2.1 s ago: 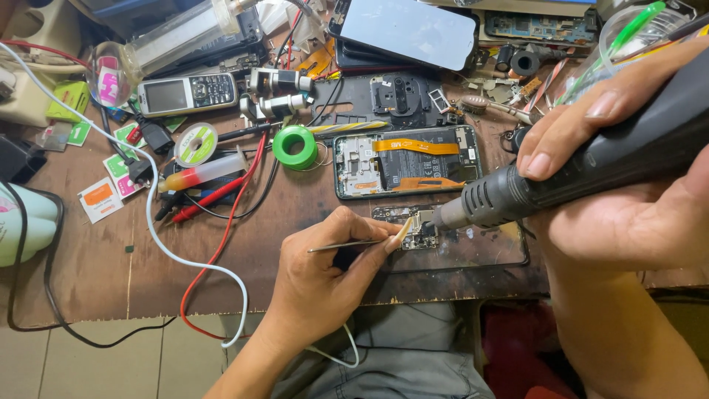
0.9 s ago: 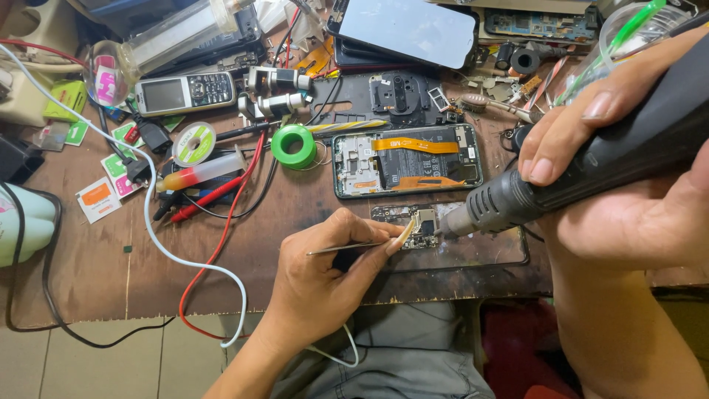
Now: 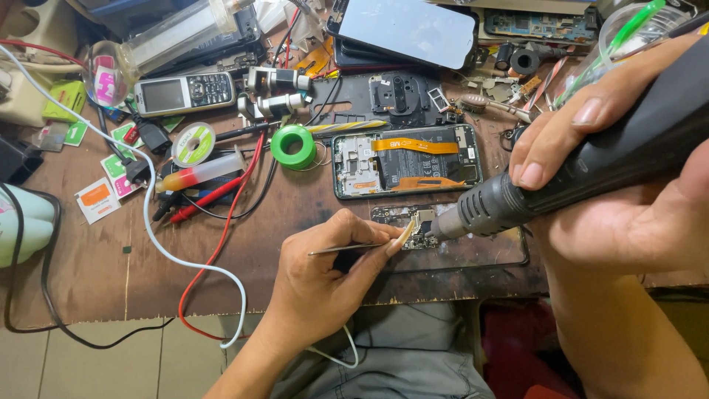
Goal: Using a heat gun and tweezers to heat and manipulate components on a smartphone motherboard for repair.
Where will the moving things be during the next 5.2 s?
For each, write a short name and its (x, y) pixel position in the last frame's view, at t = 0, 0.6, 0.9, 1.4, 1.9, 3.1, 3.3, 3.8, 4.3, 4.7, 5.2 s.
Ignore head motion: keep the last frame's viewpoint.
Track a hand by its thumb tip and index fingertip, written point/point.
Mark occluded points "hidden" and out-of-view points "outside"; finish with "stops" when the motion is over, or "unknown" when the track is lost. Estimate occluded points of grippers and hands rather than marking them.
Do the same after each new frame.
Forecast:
right hand: outside/(599, 117) (708, 140)/(603, 118) outside/(604, 119) outside/(616, 117) outside/(620, 106) (705, 147)/(618, 106) (707, 150)/(614, 109) (703, 152)/(611, 112) (707, 147)/(606, 119) (708, 143)/(615, 114) outside/(620, 108)

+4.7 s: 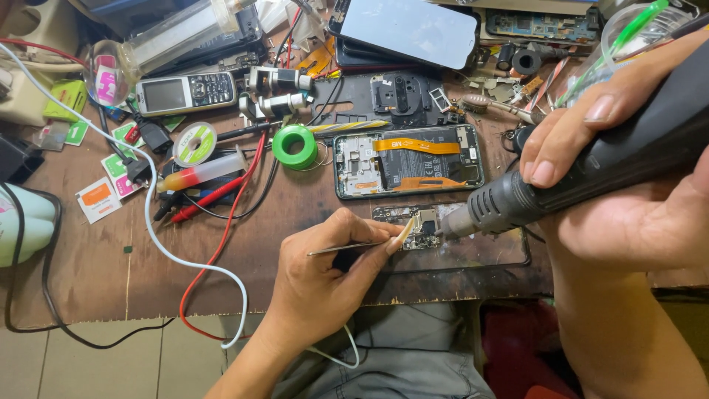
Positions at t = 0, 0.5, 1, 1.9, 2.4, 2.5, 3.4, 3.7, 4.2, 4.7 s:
black heat gun: (592, 167) (593, 161) (592, 161) (634, 146) (596, 157) (593, 155) (585, 161) (593, 162) stops
thin metal tweezers: (353, 246) (354, 246) (354, 246) (354, 245) (354, 245) (353, 244) (340, 238) (339, 238) (356, 245) (356, 244)
left hand: (395, 241)/(372, 253) (395, 241)/(372, 255) (396, 242)/(371, 254) (394, 243)/(381, 246) (397, 241)/(377, 253) (396, 241)/(376, 250) (389, 235)/(369, 234) (388, 234)/(374, 231) (398, 244)/(381, 248) (397, 244)/(379, 248)

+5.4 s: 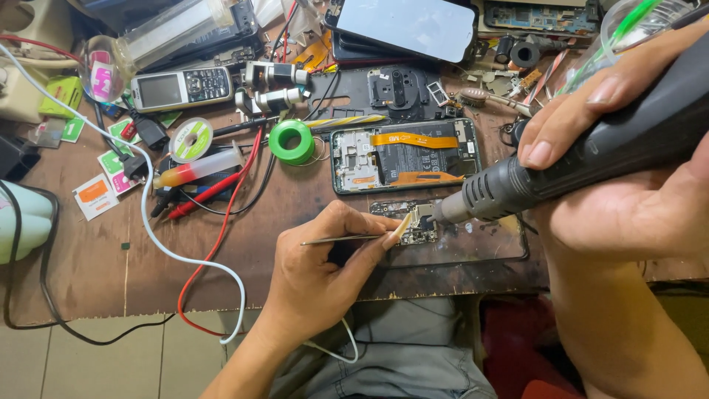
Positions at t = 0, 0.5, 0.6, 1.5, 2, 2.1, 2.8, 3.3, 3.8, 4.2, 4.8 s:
black heat gun: (586, 152) (585, 151) (586, 150) (592, 150) (602, 148) (606, 145) (600, 145) (593, 148) (590, 147) (598, 151) (600, 143)
left hand: (393, 236)/(378, 241) (390, 233)/(373, 237) (390, 234)/(375, 238) (389, 233)/(374, 235) (384, 227)/(369, 226) (384, 226)/(369, 225) (385, 229)/(373, 230) (389, 228)/(374, 231) (390, 232)/(375, 236) stops
right hand: outside/(614, 100) outside/(615, 98) outside/(614, 99) outside/(612, 102) outside/(615, 98) outside/(626, 92) outside/(620, 95) outside/(609, 99) outside/(613, 96) outside/(635, 97) outside/(609, 96)

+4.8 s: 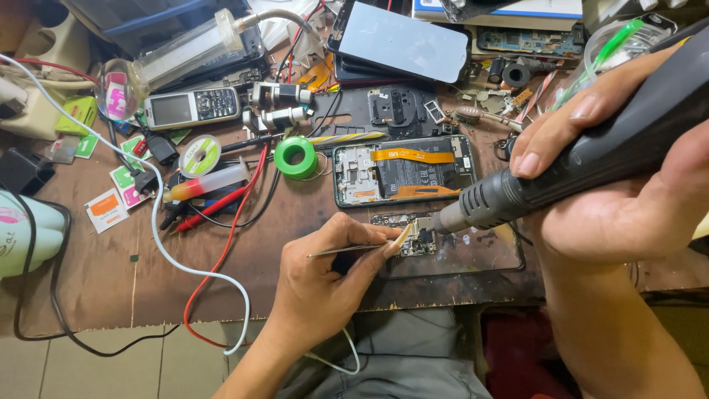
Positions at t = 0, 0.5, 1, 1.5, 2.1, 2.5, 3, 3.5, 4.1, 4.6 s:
right hand: (700, 137)/(588, 117) (696, 135)/(590, 117) (688, 146)/(592, 120) (685, 138)/(597, 118) (692, 142)/(597, 119) (700, 140)/(592, 121) outside/(583, 121) (707, 140)/(595, 117) stops

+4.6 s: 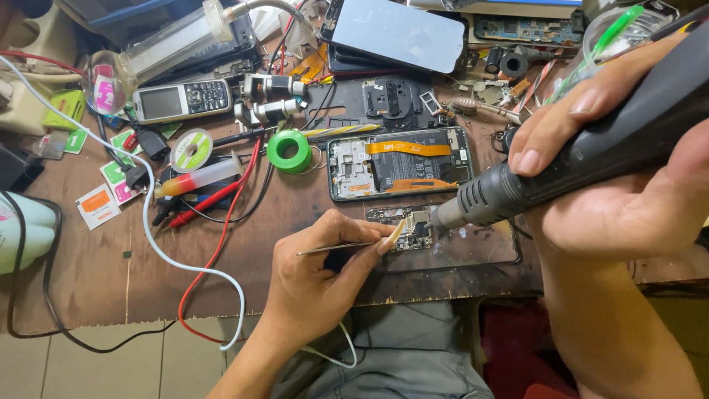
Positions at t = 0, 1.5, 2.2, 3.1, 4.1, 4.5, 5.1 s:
black heat gun: (578, 156) (570, 158) (577, 155) (586, 151) (565, 162) stops
right hand: (707, 133)/(592, 109) (692, 135)/(583, 109) (698, 133)/(592, 108) outside/(597, 101) (674, 145)/(591, 115) (675, 138)/(590, 114) (675, 129)/(584, 111)

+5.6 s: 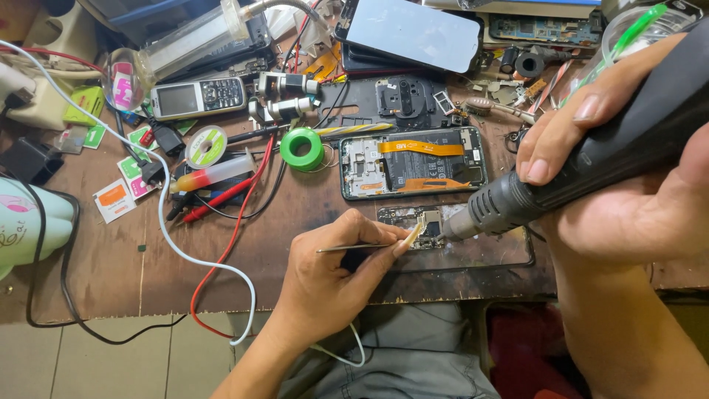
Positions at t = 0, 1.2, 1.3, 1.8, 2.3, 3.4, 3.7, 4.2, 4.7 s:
right hand: (705, 132)/(596, 115) outside/(603, 115) (707, 135)/(602, 115) outside/(604, 115) (708, 135)/(602, 114) outside/(603, 114) outside/(595, 113) outside/(602, 113) outside/(591, 119)

